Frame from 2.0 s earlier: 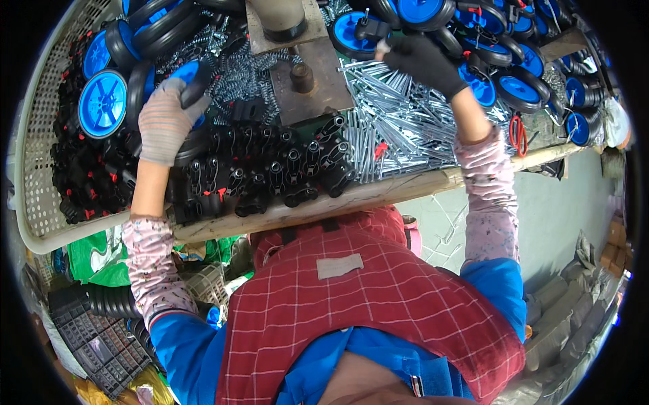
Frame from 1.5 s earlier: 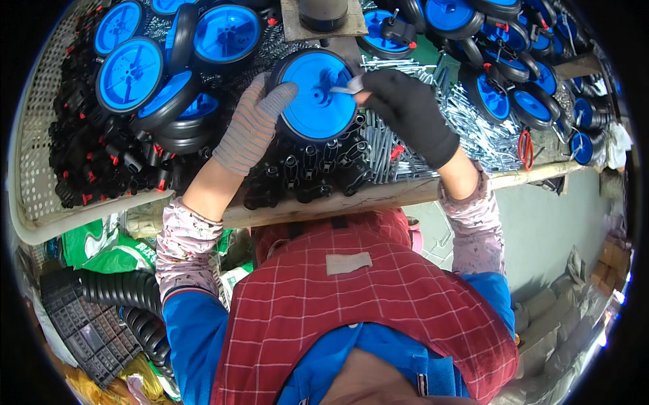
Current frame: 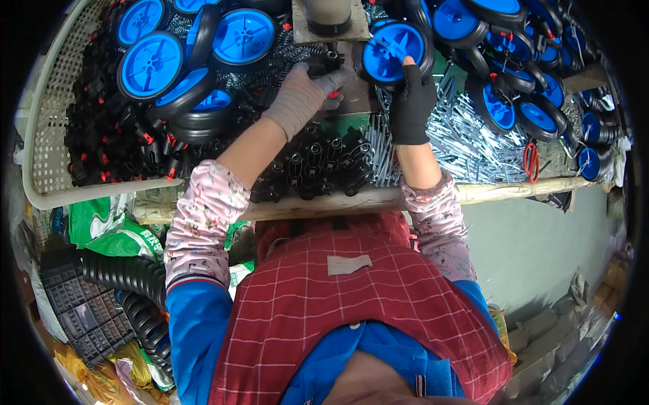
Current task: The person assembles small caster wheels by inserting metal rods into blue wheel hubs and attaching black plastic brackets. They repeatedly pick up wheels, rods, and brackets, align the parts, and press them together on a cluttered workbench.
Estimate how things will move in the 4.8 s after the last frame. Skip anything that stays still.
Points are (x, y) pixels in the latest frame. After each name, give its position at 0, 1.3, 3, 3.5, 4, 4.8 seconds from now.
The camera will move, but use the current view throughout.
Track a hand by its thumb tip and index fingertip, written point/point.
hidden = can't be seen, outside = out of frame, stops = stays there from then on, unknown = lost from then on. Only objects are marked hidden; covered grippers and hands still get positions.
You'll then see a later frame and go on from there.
blue wheel with black tire: (396, 53) (457, 23) (457, 23) (457, 23) (457, 23) hidden
blue wheel with black tire: (202, 35) (186, 5) (425, 97) (409, 65) (368, 64) (456, 23)
black bracket with red tab: hidden hidden (351, 140) (331, 68) (335, 69) hidden
metal rod: hidden hidden (395, 125) (385, 58) (339, 55) hidden
left hand: (350, 77)/(338, 71) outside/(165, 9) (361, 148)/(356, 128) (350, 75)/(341, 79) (349, 68)/(345, 85) (255, 70)/(248, 51)
right hand: (405, 63)/(405, 57) (415, 63)/(412, 59) (427, 122)/(438, 94) (420, 73)/(418, 72) (353, 79)/(376, 53) (412, 62)/(416, 59)

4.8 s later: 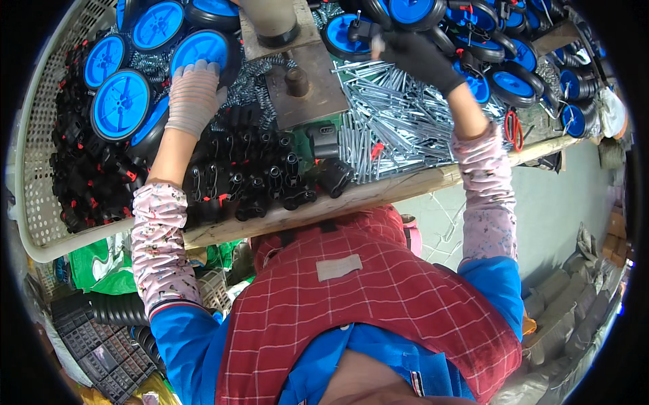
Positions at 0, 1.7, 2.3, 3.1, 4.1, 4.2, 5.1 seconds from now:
blue wheel with black tire: (203, 59) (372, 83) (375, 66) (326, 56) (368, 17) hidden hidden
blue wheel with black tire: hidden (223, 63) (223, 63) (223, 63) (237, 111) (263, 118) (307, 128)
black bracket with red tab: hidden (322, 132) (293, 75) (301, 74) (364, 22) hidden hidden
metal rod: hidden (351, 116) (352, 61) hidden hidden hidden hidden
left hand: (221, 90)/(211, 73) (338, 149)/(314, 111) (304, 81)/(293, 79) (305, 109)/(294, 98) (227, 122)/(206, 104) (239, 127)/(224, 109) (284, 127)/(294, 113)
right hand: (373, 54)/(378, 50) (381, 109)/(394, 75) (389, 77)/(389, 68) (311, 88)/(339, 49) outside outside (319, 159)/(304, 85)

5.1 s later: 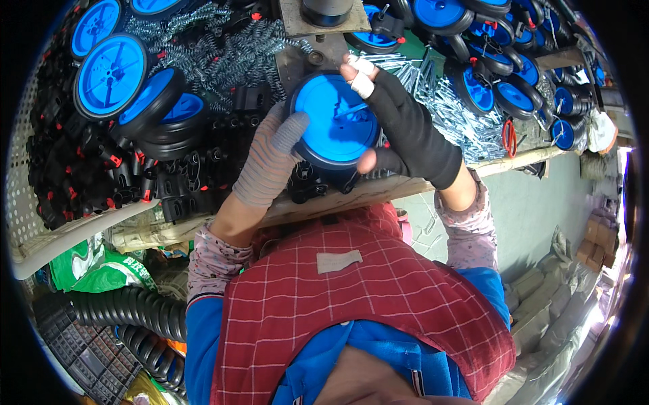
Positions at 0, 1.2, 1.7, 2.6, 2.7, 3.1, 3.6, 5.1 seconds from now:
blue wheel with black tire: (334, 119) (372, 49) (357, 45) hidden hidden hidden hidden hidden
blue wheel with black tire: (151, 100) (151, 100) (156, 94) (270, 95) (285, 104) (293, 139) (384, 109) (354, 56)
black bracket with red tab: hidden (311, 61) (327, 62) hidden hidden hidden hidden hidden
metal rod: (353, 109) (342, 51) hidden hidden hidden hidden hidden hidden
metal rod: hidden hidden hidden (339, 85) (310, 101) (344, 110) (375, 119) hidden
left hand: (309, 115)/(313, 100) (335, 59)/(317, 59) (192, 107)/(167, 80) (251, 134)/(261, 129) (264, 145)/(276, 144) (283, 178)/(287, 175) (230, 174)/(208, 162) (340, 59)/(324, 64)
right hand: (353, 155)/(348, 74) (364, 68)/(379, 46) (352, 61)/(372, 39) (370, 91)/(366, 75) (346, 104)/(339, 89) (323, 223)/(255, 130) (415, 117)/(406, 102) (341, 77)/(369, 44)

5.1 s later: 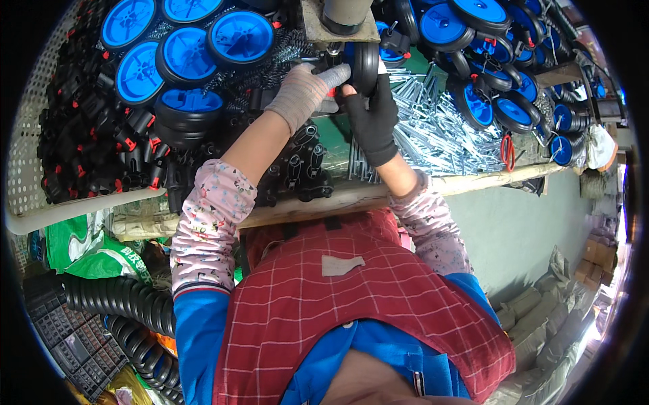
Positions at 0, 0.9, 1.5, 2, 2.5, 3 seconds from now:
blue wheel with black tire: (241, 38) (250, 50) (335, 111) (323, 129) (397, 88) (391, 57)
metal rod: hidden hidden (371, 94) (381, 92) (389, 91) (376, 45)
left hand: (351, 68)/(335, 74) (245, 68)/(242, 39) (319, 115)/(317, 99) (316, 147)/(311, 111) (235, 152)/(215, 137) (366, 96)/(346, 84)
right hand: (351, 85)/(378, 57) (418, 68)/(419, 65) (389, 99)/(390, 89) (325, 200)/(293, 134) (414, 103)/(412, 92) (402, 72)/(398, 70)

